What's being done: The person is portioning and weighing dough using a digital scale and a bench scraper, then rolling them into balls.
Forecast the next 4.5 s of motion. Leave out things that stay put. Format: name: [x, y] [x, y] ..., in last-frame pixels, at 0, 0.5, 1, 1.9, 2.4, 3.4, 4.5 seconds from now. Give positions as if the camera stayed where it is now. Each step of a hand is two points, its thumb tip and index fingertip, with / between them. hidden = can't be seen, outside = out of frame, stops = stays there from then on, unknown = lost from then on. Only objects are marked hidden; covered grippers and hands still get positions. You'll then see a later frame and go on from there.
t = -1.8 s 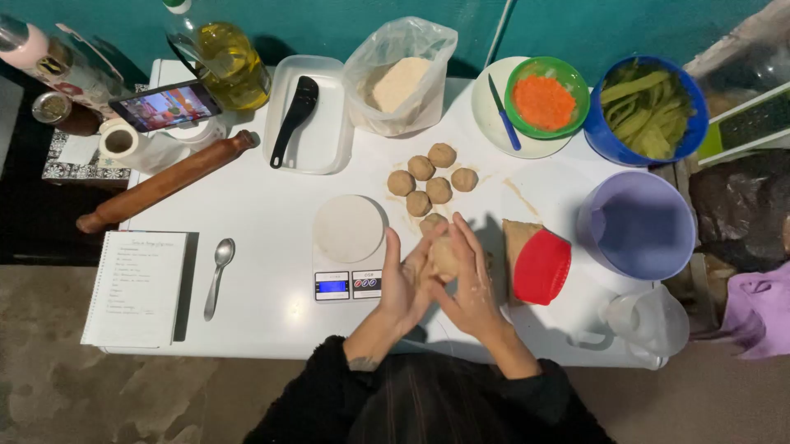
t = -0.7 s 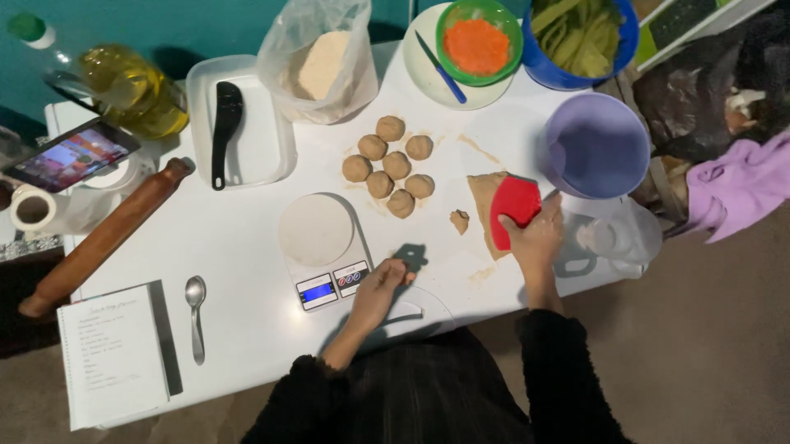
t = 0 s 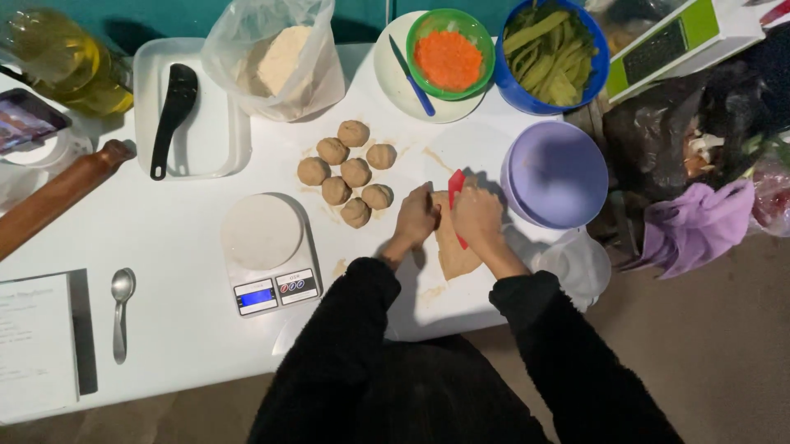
red bench scraper: [457, 201] [449, 197] [450, 205] [461, 241] [485, 299] [417, 261] [399, 254]
strip of dough: hidden hidden hidden hidden [435, 275] [444, 245] [433, 255]
left hand: [438, 205]/[431, 188] [442, 202]/[436, 194] [448, 210]/[434, 190] [448, 261]/[450, 228] [421, 282]/[416, 287] [415, 288]/[404, 259] [401, 287]/[390, 268]
right hand: [456, 194]/[469, 190] [449, 193]/[463, 185] [454, 212]/[466, 198] [460, 247]/[470, 238] [484, 291]/[495, 273] [421, 266]/[432, 255] [402, 264]/[415, 258]

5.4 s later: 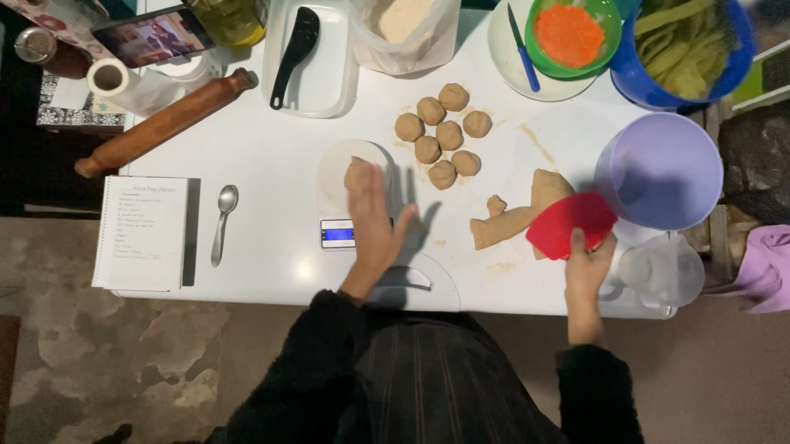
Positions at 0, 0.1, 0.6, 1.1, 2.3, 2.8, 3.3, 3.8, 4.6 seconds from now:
red bench scraper: [571, 223] [568, 221] [556, 214] [511, 202] [464, 221] [458, 201] [524, 212] [551, 210] [535, 195]
dough portion: [357, 173] [357, 173] [357, 173] [357, 173] [447, 225] [447, 224] [352, 164] [343, 167] [343, 167]
left hand: [412, 205]/[376, 167] [438, 249]/[428, 210] [331, 264]/[336, 258] [222, 213]/[235, 214] [448, 234]/[450, 207] [453, 225]/[450, 210] [367, 180]/[330, 145] [384, 274]/[385, 263] [365, 243]/[369, 238]
right hand: [572, 230]/[599, 219] [576, 225]/[603, 219] [519, 205]/[541, 194] [417, 181]/[425, 169] [466, 226]/[483, 210] [456, 216]/[466, 206] [532, 210]/[558, 203] [557, 213]/[592, 204] [512, 210]/[525, 205]

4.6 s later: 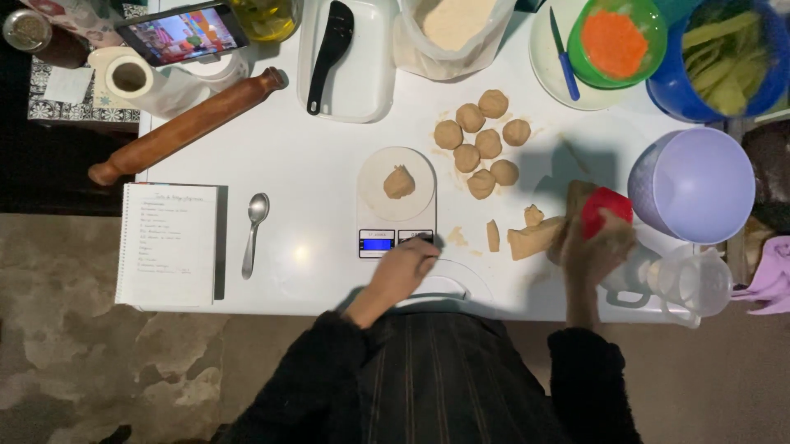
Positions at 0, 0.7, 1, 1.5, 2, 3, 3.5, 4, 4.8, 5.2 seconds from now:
red bench scraper: [605, 210] [508, 235] [500, 222] [531, 236] [571, 229] [608, 217] stops
dough portion: [399, 183] [399, 183] [399, 183] [399, 183] [399, 183] [399, 183] [406, 187] [470, 216] [516, 223] [557, 192]
left hand: [433, 261]/[435, 255] [486, 244]/[481, 237] [482, 240]/[480, 237] [401, 191]/[389, 174] [475, 270]/[474, 225] [485, 307]/[455, 302] [408, 196]/[403, 165] [459, 206]/[469, 228] [543, 236]/[514, 225] [514, 198]/[516, 170]
right hand: [569, 220]/[582, 216] [509, 240]/[531, 223] [492, 238]/[513, 223] [534, 238]/[546, 227] [580, 234]/[604, 219] [612, 230]/[631, 227] [515, 242]/[534, 226] [459, 221]/[468, 195] [582, 214]/[519, 208] [559, 195]/[570, 160]

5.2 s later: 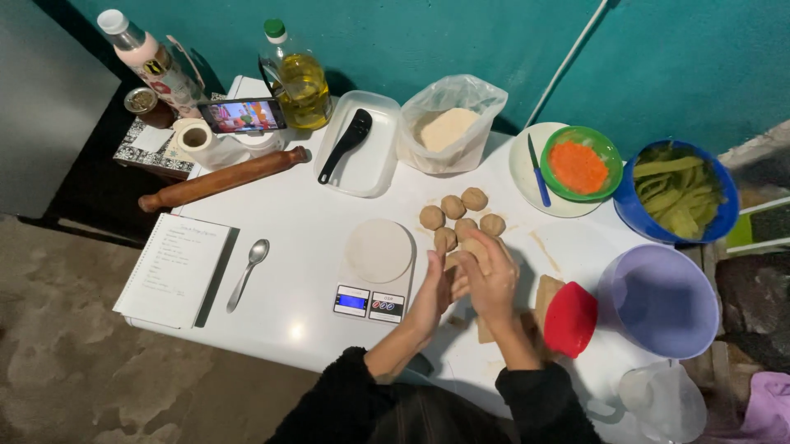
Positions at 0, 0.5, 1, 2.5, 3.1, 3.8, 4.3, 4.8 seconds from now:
red bench scraper: [570, 319] [570, 319] [570, 319] [570, 319] [570, 319] [570, 319] [570, 319] [558, 309]
dough portion: [470, 255] hidden hidden [417, 279] [514, 242] [493, 249] stops
small sliver of dough: [457, 322] [457, 322] [457, 322] [457, 322] [457, 322] [442, 303] [456, 302] hidden
left hand: [430, 253]/[445, 237] [480, 284]/[456, 263] [423, 242]/[492, 265] [382, 249]/[427, 275] [435, 263]/[452, 265] [454, 306]/[456, 302] [454, 288]/[464, 284] [463, 270]/[466, 294]
right hand: [462, 251]/[473, 226] [528, 271]/[445, 263] [490, 252]/[486, 262] [459, 296]/[460, 254] [519, 239]/[512, 234] [489, 291]/[498, 285] [495, 290]/[498, 279] [556, 307]/[585, 294]

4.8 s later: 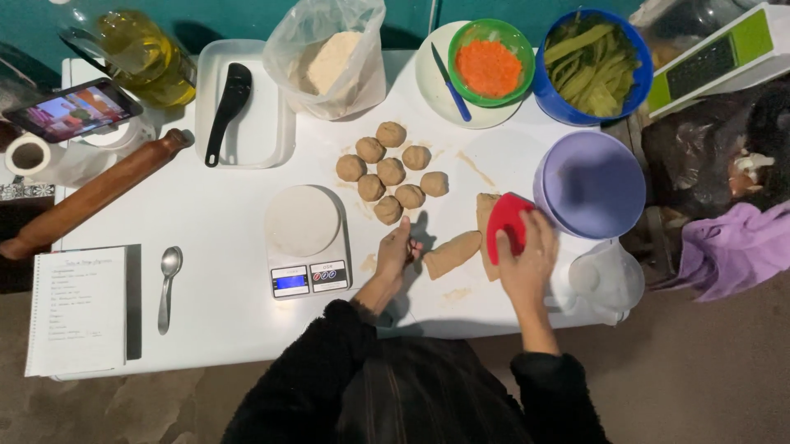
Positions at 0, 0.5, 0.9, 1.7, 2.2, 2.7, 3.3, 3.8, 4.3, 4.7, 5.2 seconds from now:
red bench scraper: [507, 227] [501, 226] [437, 249] [488, 257] [514, 234] stops
dough portion: hidden hidden hidden [411, 252] [405, 264] [389, 258] [325, 241] [301, 256] [278, 270] [283, 212] [270, 221]
strip of dough: [452, 254] [454, 248] [462, 242] [457, 250] stops
left hand: [402, 219]/[411, 242] [449, 279]/[436, 242] [444, 264]/[431, 253] [416, 249]/[420, 236] [409, 248]/[414, 225] [375, 283]/[346, 223] [269, 240]/[332, 218] [303, 264]/[284, 229] [219, 229]/[302, 213] [260, 259]/[271, 252] [213, 266]/[206, 253]
right hand: [499, 234]/[526, 213] [498, 239]/[515, 225] [439, 263]/[452, 262] [498, 264]/[510, 254] [454, 240]/[458, 216] [414, 223]/[382, 240] [295, 277]/[318, 212] [340, 219]/[291, 234] [241, 249]/[260, 236] [276, 227]/[275, 186] [266, 232]/[274, 167]

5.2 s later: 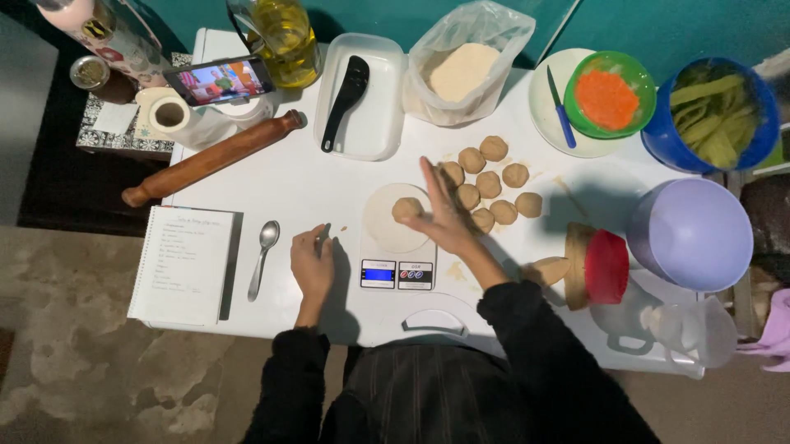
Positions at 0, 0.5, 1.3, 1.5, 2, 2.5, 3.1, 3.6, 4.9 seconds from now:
dough portion: [406, 210] [406, 210] [406, 210] [406, 210] [418, 197] [531, 256] [551, 261] hidden [570, 122]
left hand: [327, 241]/[321, 227] [341, 230]/[338, 228] [356, 211]/[353, 209] [400, 206]/[399, 201] [428, 206]/[419, 187] [447, 227]/[460, 240] [492, 231]/[533, 229] [607, 285]/[591, 251] [536, 256]/[519, 248]
right hand: [403, 221]/[423, 159] [512, 255]/[512, 245] [494, 260]/[492, 256] [484, 261]/[482, 257] [477, 245]/[477, 236] [580, 236]/[528, 250] [566, 311]/[591, 242] [607, 243]/[557, 243] [617, 169]/[637, 133]

